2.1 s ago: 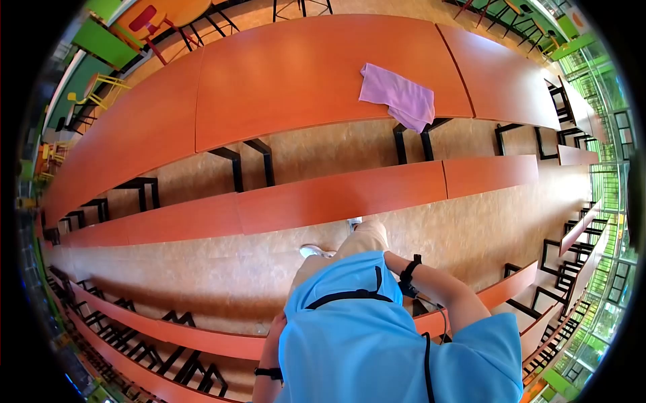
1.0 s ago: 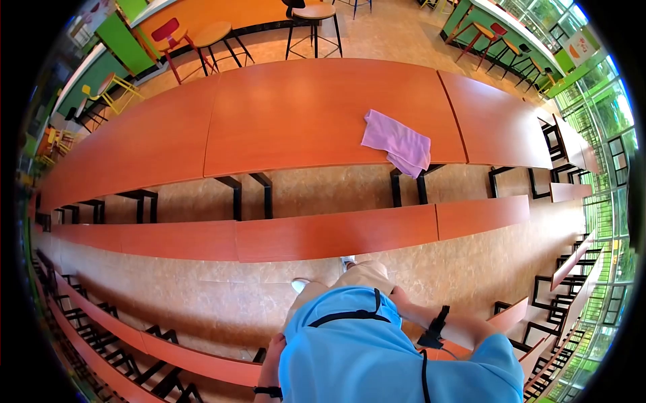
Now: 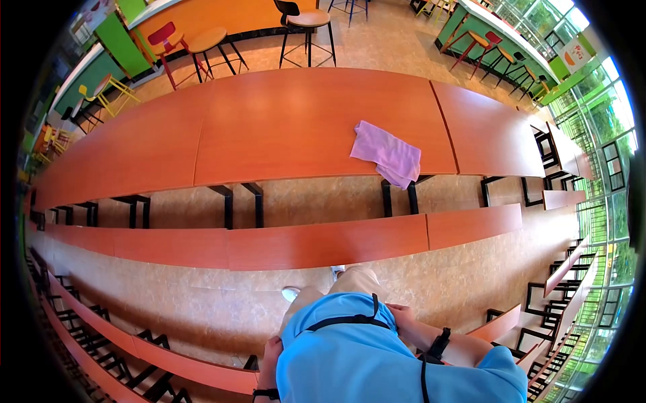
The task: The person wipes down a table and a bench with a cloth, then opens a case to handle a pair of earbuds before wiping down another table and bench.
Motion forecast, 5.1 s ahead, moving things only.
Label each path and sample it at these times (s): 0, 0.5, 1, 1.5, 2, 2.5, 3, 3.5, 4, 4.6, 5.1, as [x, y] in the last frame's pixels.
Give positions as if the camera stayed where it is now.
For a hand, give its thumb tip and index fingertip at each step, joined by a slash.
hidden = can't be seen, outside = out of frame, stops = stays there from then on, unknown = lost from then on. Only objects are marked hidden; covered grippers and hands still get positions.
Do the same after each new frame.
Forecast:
left hand: [284, 339]/[285, 340] [296, 335]/[297, 335] [287, 321]/[288, 321] [248, 302]/[253, 297] [229, 275]/[236, 268] [237, 273]/[244, 265] [246, 275]/[253, 267] [253, 278]/[259, 270] [260, 284]/[264, 275] [270, 214]/[275, 207] [311, 126]/[306, 115]
right hand: [382, 305]/[382, 306] [401, 291]/[401, 290] [483, 172]/[488, 162] unknown

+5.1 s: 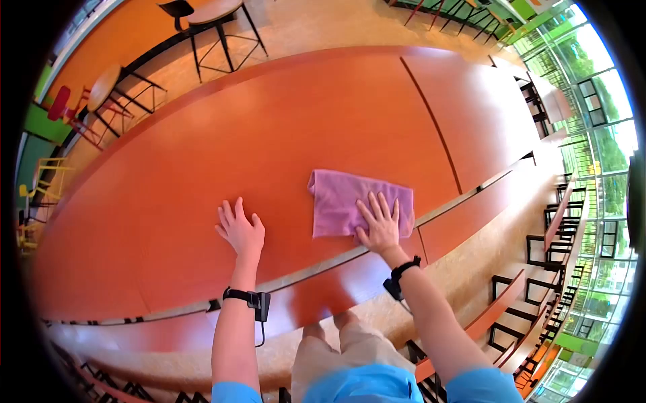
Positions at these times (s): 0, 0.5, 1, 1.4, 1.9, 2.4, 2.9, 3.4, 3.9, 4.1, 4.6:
purple cloth: [360, 205] [353, 203] [357, 103] [367, 75] [410, 175] [316, 148] [290, 124] [290, 124] [289, 122] [318, 148] [321, 137]
left hand: [252, 215]/[238, 198] [254, 178]/[239, 164] stops
right hand: [359, 228]/[360, 202] [353, 222]/[352, 195] [359, 113]/[355, 92] [370, 86]/[368, 69] [411, 195]/[416, 173] [316, 164]/[307, 141] [357, 139]/[353, 75] [348, 135]/[320, 62] [296, 135]/[284, 118] [328, 168]/[318, 148] [325, 153]/[314, 133]

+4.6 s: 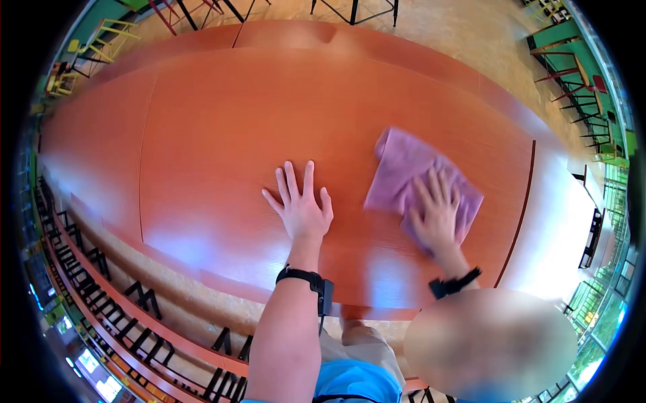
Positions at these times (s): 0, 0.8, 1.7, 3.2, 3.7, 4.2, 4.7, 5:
purple cloth: [422, 191] [381, 255] [474, 140] [386, 250] [375, 267] [367, 270] [344, 266] [348, 261]
right hand: [414, 208]/[418, 179] [367, 282]/[370, 255] [460, 129]/[476, 114] [362, 270]/[379, 246] [358, 277]/[377, 260] [352, 282]/[373, 263] [332, 279]/[349, 267] [345, 272]/[366, 267]

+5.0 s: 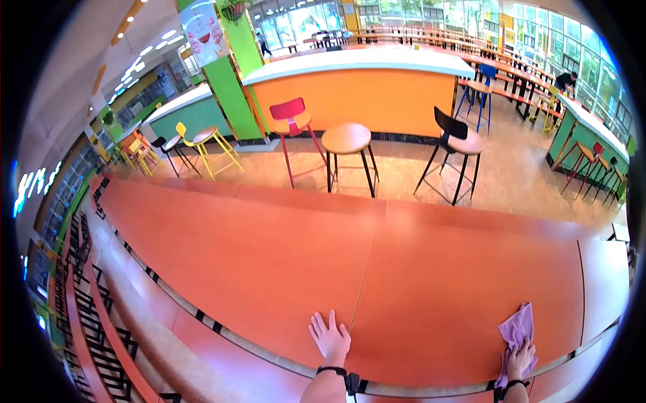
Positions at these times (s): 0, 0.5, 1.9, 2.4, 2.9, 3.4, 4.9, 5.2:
purple cloth: [518, 341] [419, 355] [534, 355] [452, 296] [403, 244] [538, 346] [449, 365] [461, 402]
left hand: [342, 325]/[331, 312] [339, 325]/[330, 311] [333, 323]/[329, 309] [337, 324]/[330, 309] [336, 324]/[330, 309] [336, 323]/[330, 309] [325, 316]/[316, 306] [431, 331]/[424, 315]
right hand: [516, 348]/[527, 339] [414, 369]/[422, 358] [536, 354]/[543, 353] [446, 303]/[451, 294] [398, 244]/[402, 239] [538, 340]/[550, 332] [438, 372]/[443, 367] outside/[461, 400]

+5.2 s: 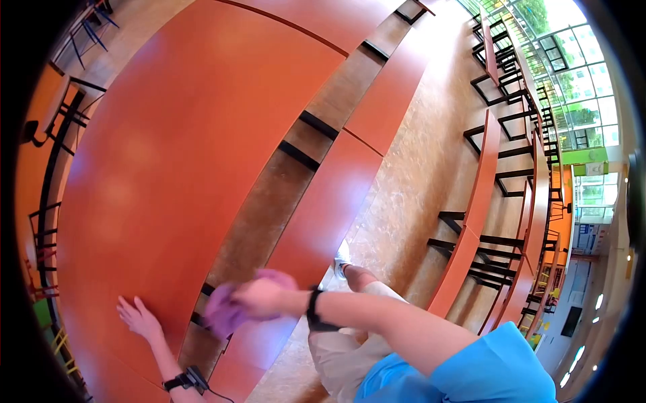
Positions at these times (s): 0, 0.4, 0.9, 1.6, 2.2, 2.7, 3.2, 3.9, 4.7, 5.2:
purple cloth: [245, 302] [439, 188] [365, 146] [277, 309] [232, 335] [324, 171] [454, 259] [485, 180] [529, 115] [503, 71]
left hand: [135, 298]/[119, 297] [188, 215]/[164, 208] [177, 221]/[160, 213] [199, 313]/[189, 295] [177, 349]/[163, 343] [179, 355]/[155, 349] [229, 311]/[220, 306] [458, 210]/[447, 204] [534, 125]/[527, 125] [495, 60]/[490, 58]
right hand: [251, 308]/[242, 299] [440, 172]/[444, 174] [370, 154]/[371, 147] [285, 323]/[282, 313] [239, 341]/[232, 336] [329, 165]/[328, 159] [453, 249]/[455, 252] [495, 199]/[485, 187] [536, 122]/[528, 118] [512, 73]/[504, 75]

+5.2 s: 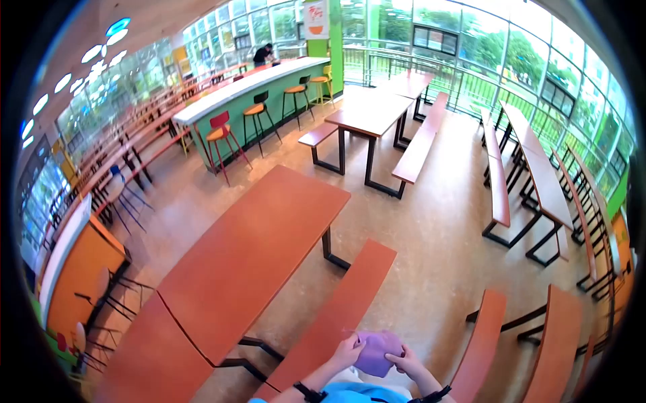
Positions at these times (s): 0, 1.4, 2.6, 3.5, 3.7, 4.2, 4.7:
purple cloth: [376, 353] [295, 197] [317, 201] [252, 200] [259, 197] [313, 197] [279, 254]
left hand: [363, 342]/[364, 335] [272, 243]/[260, 243] [270, 239]/[258, 240] [271, 238]/[259, 240] [271, 239]/[258, 241] [270, 237]/[258, 239] [249, 310]/[243, 304]
right hand: [386, 356]/[389, 350] [296, 205]/[292, 197] [324, 210]/[318, 202] [251, 205]/[245, 199] [257, 199]/[251, 193] [314, 201]/[311, 194] [286, 269]/[281, 258]

